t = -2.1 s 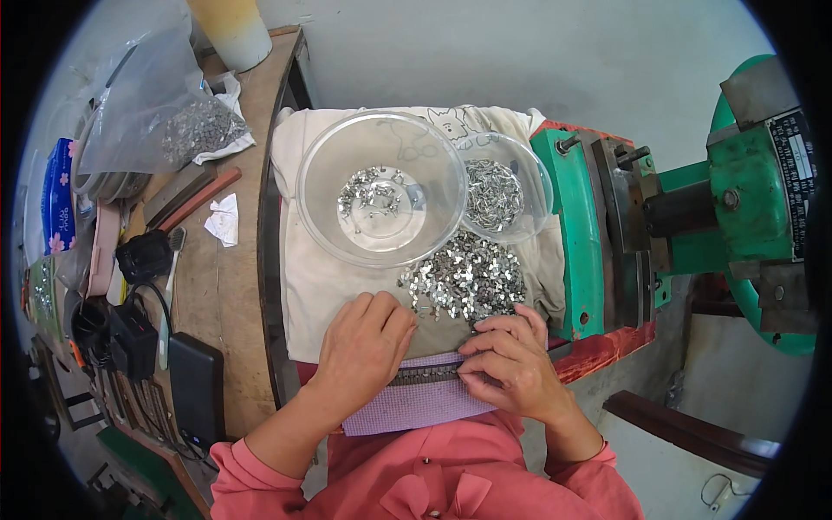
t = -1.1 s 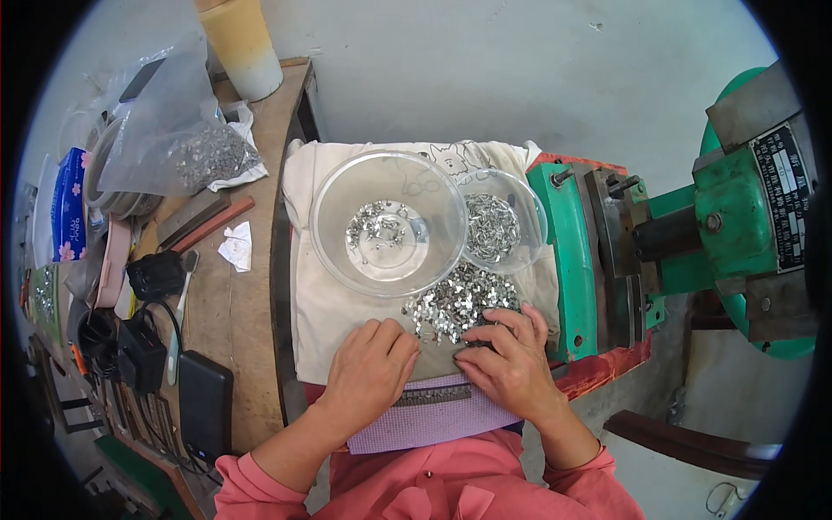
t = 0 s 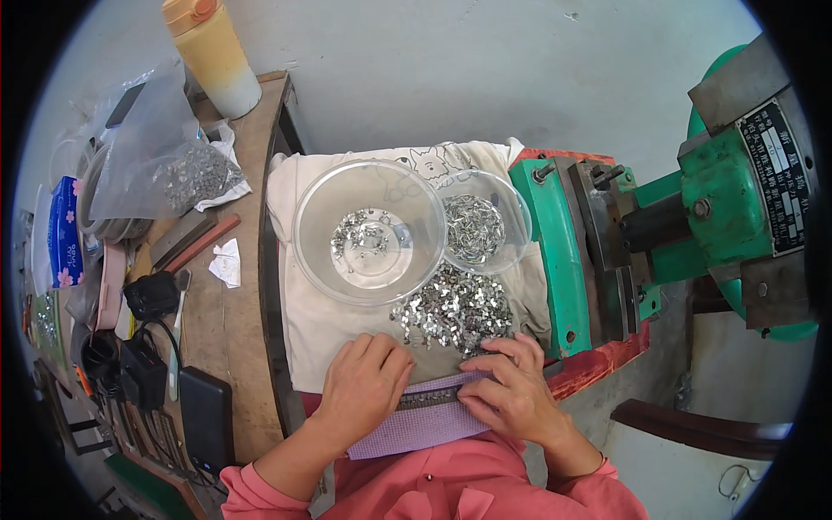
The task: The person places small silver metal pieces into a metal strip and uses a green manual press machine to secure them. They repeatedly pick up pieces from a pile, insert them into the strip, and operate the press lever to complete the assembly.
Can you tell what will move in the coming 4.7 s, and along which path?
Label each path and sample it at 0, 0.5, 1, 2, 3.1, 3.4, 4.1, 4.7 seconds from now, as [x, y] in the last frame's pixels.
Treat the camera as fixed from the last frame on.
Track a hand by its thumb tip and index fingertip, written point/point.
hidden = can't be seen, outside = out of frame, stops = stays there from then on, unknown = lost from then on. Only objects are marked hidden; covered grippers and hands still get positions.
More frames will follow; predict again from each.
metal link strip: [428, 398] [445, 395] [446, 395] [451, 393] [428, 399] [437, 396] [428, 398] [422, 399]
left hand: [409, 371]/[404, 363] [437, 410]/[432, 398] [431, 406]/[429, 397] [439, 411]/[437, 391] [405, 420]/[413, 401] [420, 409]/[418, 400] [399, 424]/[399, 405] [401, 415]/[398, 401]
right hand: [467, 402]/[468, 398] [476, 399]/[477, 391] [462, 402]/[463, 396] [470, 403]/[470, 393] [461, 406]/[456, 397] [463, 405]/[459, 395] [461, 407]/[459, 399] [432, 414]/[422, 405]

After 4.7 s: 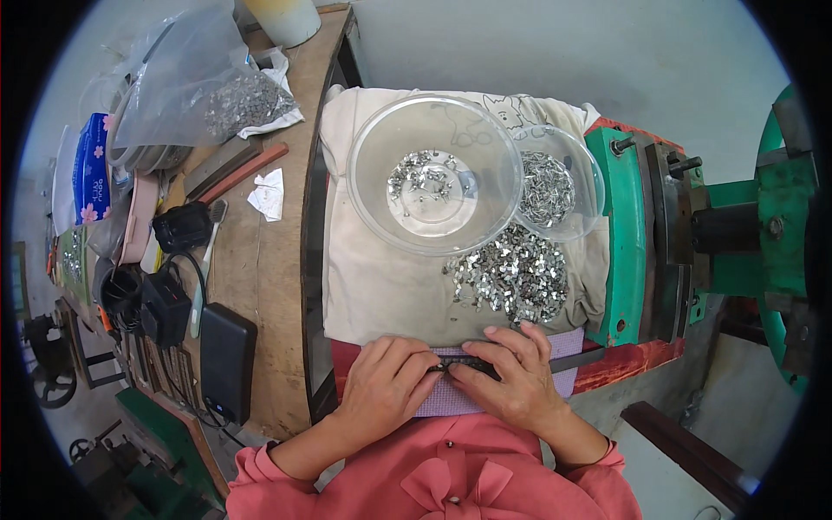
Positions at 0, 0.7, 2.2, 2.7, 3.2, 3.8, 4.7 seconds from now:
metal link strip: [458, 364] [469, 364] [471, 345] [476, 346] [474, 343] stops
left hand: [432, 377]/[433, 363] [431, 374]/[430, 363] [430, 359]/[432, 336] [445, 362]/[452, 336] [446, 358]/[449, 333] [428, 356]/[430, 335] [429, 353]/[431, 332]
right hand: [464, 382]/[456, 370] [500, 382]/[507, 368] [509, 359]/[515, 347] [507, 359]/[513, 349] [508, 357]/[515, 346] [509, 355]/[520, 344] [509, 352]/[521, 338]

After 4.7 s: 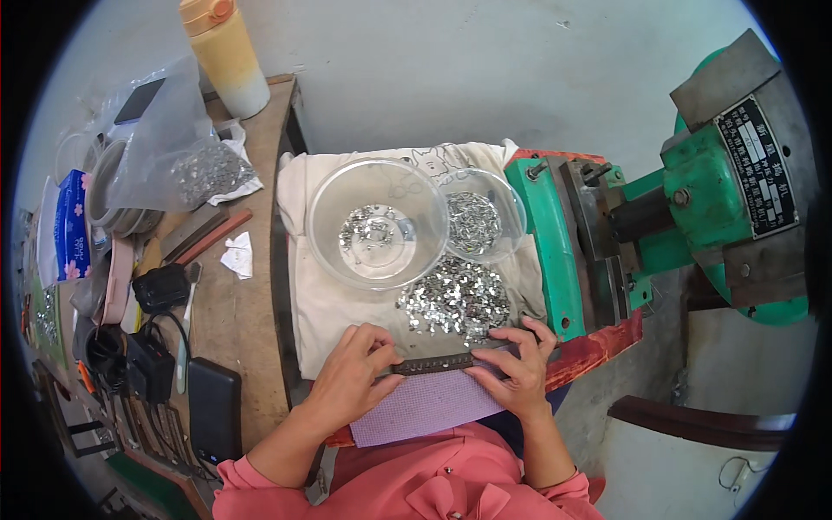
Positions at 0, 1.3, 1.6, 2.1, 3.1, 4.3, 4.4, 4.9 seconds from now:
metal link strip: [433, 364] [429, 364] [424, 365] [427, 360] [449, 371] [452, 375] [468, 379] [468, 379]
left hand: [398, 382]/[396, 363] [395, 381]/[393, 361] [391, 386]/[391, 366] [395, 392]/[393, 371] [386, 381]/[384, 361] [385, 364]/[381, 352] [386, 361]/[383, 352] [406, 387]/[429, 355]
right hand: [471, 370]/[478, 355] [467, 372]/[474, 354] [466, 379]/[468, 363] [464, 387]/[444, 379] [499, 224]/[500, 213] [455, 226]/[453, 226] [452, 226]/[450, 225] [446, 229]/[441, 222]

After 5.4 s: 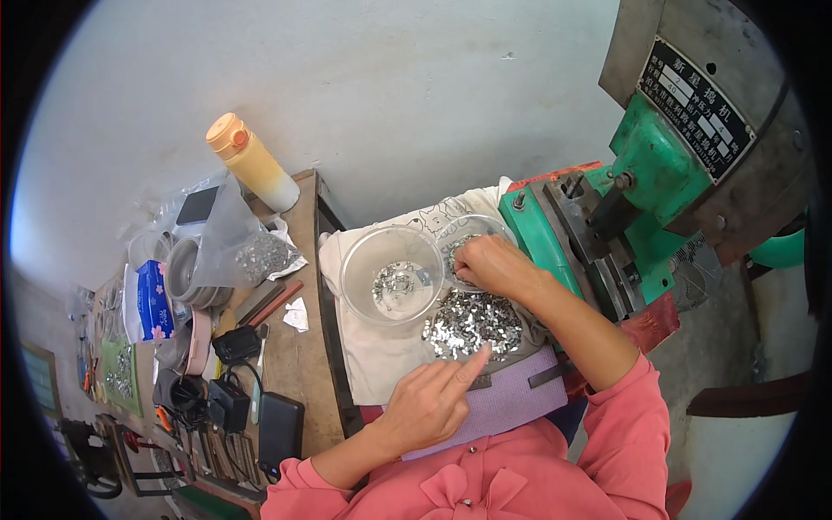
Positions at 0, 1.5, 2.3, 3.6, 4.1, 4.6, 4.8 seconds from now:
metal link strip: [477, 382] [477, 382] [477, 382] [477, 382] [449, 386] [446, 390] [445, 391]
small silver metal pins: [456, 269] [474, 237] [466, 229] hidden hidden hidden hidden
left hand: [457, 392]/[486, 346] [474, 246]/[470, 229] [460, 232]/[457, 231] [434, 371]/[434, 352] [434, 406]/[433, 386] [430, 409]/[429, 389] [426, 408]/[424, 388]
right hand: [464, 269]/[465, 267] [479, 230]/[473, 233] [477, 226]/[464, 226] [472, 318]/[472, 318] [464, 375]/[467, 370] stops

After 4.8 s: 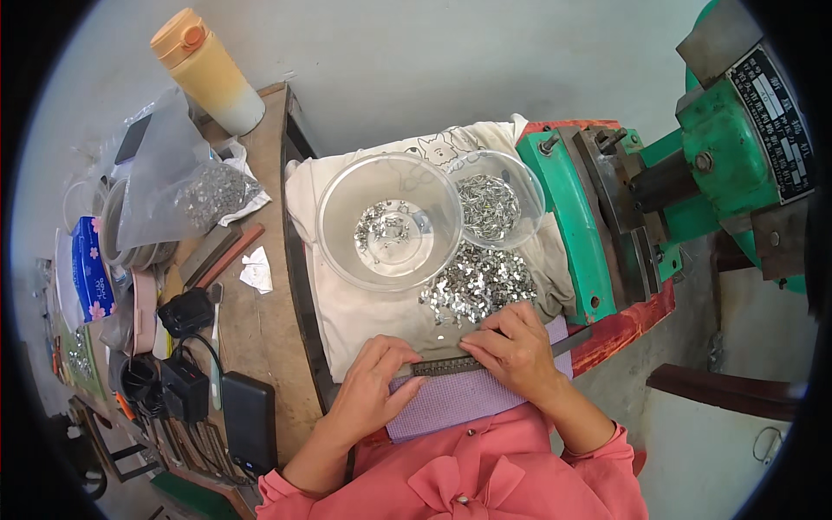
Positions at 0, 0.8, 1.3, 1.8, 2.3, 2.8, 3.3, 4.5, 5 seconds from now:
metal link strip: [446, 367] [451, 365] [451, 365] [449, 365] [449, 365] [436, 365] [436, 367] [428, 369] [429, 365]
right hand: [467, 347]/[473, 343] [471, 343]/[474, 339] [471, 343]/[474, 337] [471, 344]/[474, 338] [469, 343]/[473, 340] [441, 345]/[442, 342] [439, 347]/[442, 343] [428, 366]/[430, 357] [425, 369]/[427, 358]

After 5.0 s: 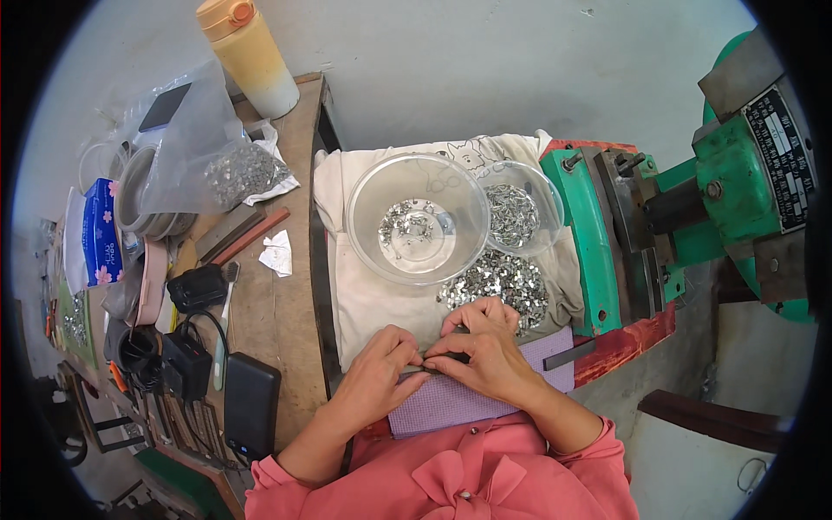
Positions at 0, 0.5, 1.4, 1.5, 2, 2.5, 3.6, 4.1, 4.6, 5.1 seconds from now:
metal link strip: [438, 364] [437, 365] [440, 367] [439, 366] [441, 366] [444, 366] [452, 366] stops
right hand: [433, 367]/[436, 357] [437, 367]/[441, 355] [445, 368]/[451, 355] [447, 368]/[453, 356] [452, 368]/[459, 356] [457, 367]/[464, 355] [472, 364]/[478, 355] [483, 361]/[486, 352] [489, 362]/[489, 356] [493, 363]/[492, 356]

